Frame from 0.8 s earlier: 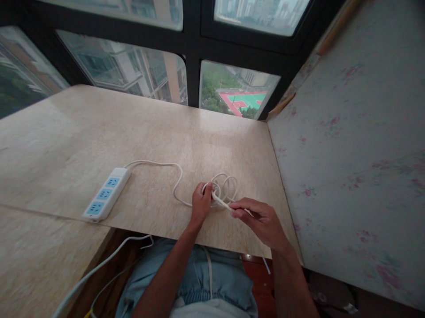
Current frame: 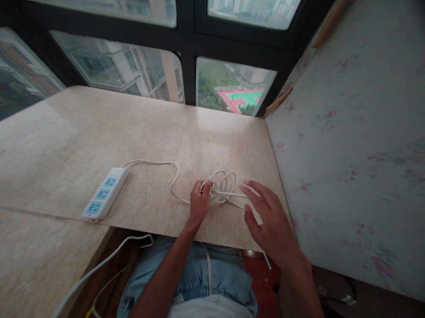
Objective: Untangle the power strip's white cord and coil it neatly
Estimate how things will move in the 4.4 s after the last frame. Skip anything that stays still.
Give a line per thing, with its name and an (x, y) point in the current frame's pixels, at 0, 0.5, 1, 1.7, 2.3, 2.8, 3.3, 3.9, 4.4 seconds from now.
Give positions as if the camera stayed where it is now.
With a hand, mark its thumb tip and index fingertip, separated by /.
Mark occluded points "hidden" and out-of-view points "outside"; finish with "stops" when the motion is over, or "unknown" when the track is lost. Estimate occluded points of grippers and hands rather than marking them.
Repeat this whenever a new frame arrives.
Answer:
white power strip with cord: (218, 189) (217, 189) (213, 189) (203, 187) (192, 180) (197, 174) (193, 182) (210, 183) (209, 178)
left hand: (209, 181)/(212, 186) (208, 179)/(213, 187) (201, 183)/(195, 174) (189, 202)/(183, 201) (161, 184)/(159, 187) (155, 179)/(151, 186) (153, 187)/(146, 198) (211, 189)/(213, 173) (210, 173)/(203, 183)
right hand: (247, 204)/(236, 186) (233, 187)/(231, 192) (281, 159)/(283, 154) (225, 196)/(227, 191) (256, 182)/(251, 186) (266, 171)/(263, 175) (252, 174)/(254, 179) (239, 172)/(239, 175) (237, 171)/(234, 161)

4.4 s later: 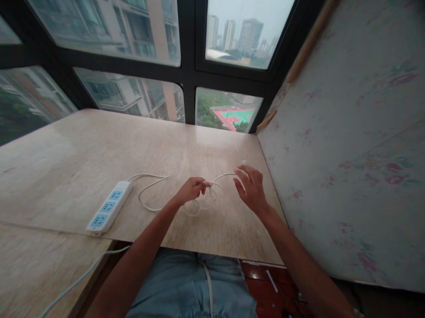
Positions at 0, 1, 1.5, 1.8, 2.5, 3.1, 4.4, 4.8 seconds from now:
white power strip with cord: (210, 188) (218, 194) (219, 198) (221, 199) (224, 198) (225, 195) stops
left hand: (210, 184)/(204, 193) (215, 185)/(214, 190) (213, 186)/(211, 190) (215, 186)/(213, 191) (219, 187)/(215, 193) (218, 183)/(215, 191) (214, 183)/(211, 188) (209, 180)/(205, 187)
right hand: (235, 181)/(232, 172) (224, 200)/(222, 198) (241, 205)/(238, 205) (243, 205)/(241, 204) (246, 197)/(246, 193) (228, 205)/(224, 206) (230, 193)/(235, 195) (262, 191)/(260, 194)

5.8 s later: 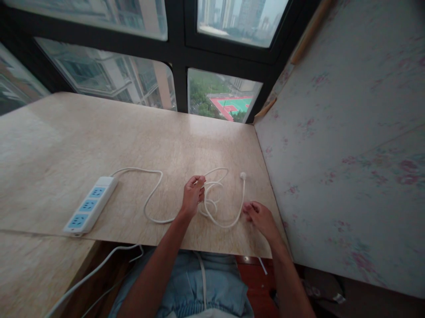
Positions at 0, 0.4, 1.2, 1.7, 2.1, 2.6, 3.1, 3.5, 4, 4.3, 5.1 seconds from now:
white power strip with cord: (209, 194) (213, 194) (215, 184) (215, 188) (220, 199) (219, 202) (221, 201) (218, 198) (207, 187) (203, 185) (202, 188)
left hand: (206, 177)/(203, 183) (206, 180)/(204, 186) (202, 179)/(202, 184) (207, 181)/(206, 187) (219, 194)/(217, 201) (217, 195)/(214, 201) (213, 193)/(213, 201) (209, 191)/(210, 199) (195, 179)/(199, 184) (196, 183)/(201, 181) (197, 204)/(191, 192)
right hand: (245, 203)/(245, 209) (223, 189)/(222, 182) (259, 162)/(262, 162) (251, 182)/(247, 180) (225, 196)/(215, 193) (231, 204)/(239, 206) (247, 151)/(246, 162) (264, 138)/(263, 144) (284, 125)/(279, 130) (270, 132)/(267, 135) unknown

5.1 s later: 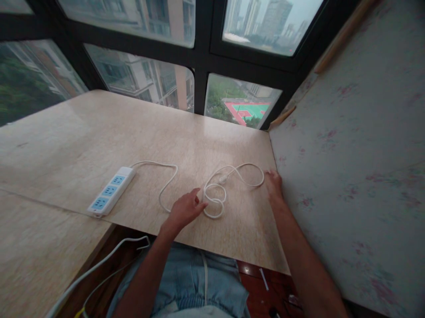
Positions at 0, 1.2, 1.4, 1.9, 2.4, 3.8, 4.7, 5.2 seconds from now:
white power strip with cord: (211, 188) (195, 191) (191, 189) (192, 184) (194, 188) (209, 193) (211, 187) (212, 192)
left hand: (206, 203)/(201, 191) (170, 199)/(176, 197) (163, 197)/(169, 194) (171, 191)/(173, 190) (179, 192)/(187, 193) (210, 202)/(211, 208) (206, 196)/(208, 203) (207, 203)/(209, 210)

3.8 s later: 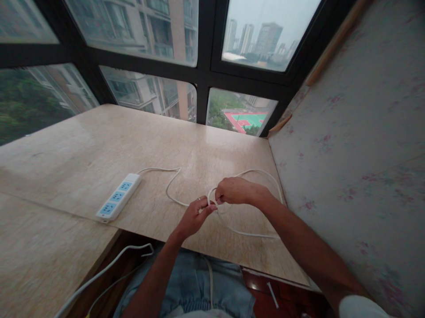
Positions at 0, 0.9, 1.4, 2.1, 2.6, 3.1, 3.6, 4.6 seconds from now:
white power strip with cord: (213, 196) (214, 191) (215, 196) (212, 206) (214, 205) (214, 210) (211, 215) (213, 211)
left hand: (214, 205)/(216, 211) (210, 198)/(212, 206) (211, 206)/(214, 213) (212, 212)/(213, 220) (207, 213)/(210, 221) (208, 217)/(210, 226) (209, 219)/(211, 229) (208, 214)/(211, 224)
right hand: (221, 199)/(220, 204) (238, 169)/(239, 175) (235, 189)/(231, 180) (216, 196)/(217, 199) (263, 166)/(265, 169) (243, 185)/(239, 176) (216, 199)/(219, 199) (282, 152)/(286, 155)

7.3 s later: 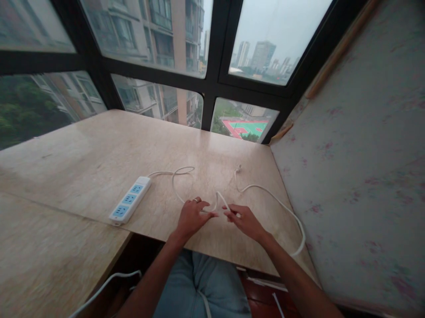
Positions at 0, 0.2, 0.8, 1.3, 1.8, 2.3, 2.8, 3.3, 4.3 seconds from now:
white power strip with cord: (217, 196) (216, 194) (208, 194) (201, 192) (209, 191) (216, 191) (225, 193) (231, 191) (230, 189)
left hand: (214, 211)/(209, 207) (200, 203)/(197, 205) (179, 191)/(180, 189) (144, 194)/(132, 184) (197, 201)/(195, 187) (233, 207)/(234, 198) (230, 199)/(226, 190) (231, 181)/(232, 177) (244, 162)/(243, 155)
right hand: (227, 211)/(223, 208) (250, 190)/(244, 191) (233, 196)/(230, 199) (236, 195)/(234, 197) (240, 193)/(234, 195) (241, 194)/(241, 187) (238, 196)/(233, 189) (240, 199)/(237, 185) (253, 186)/(256, 171)

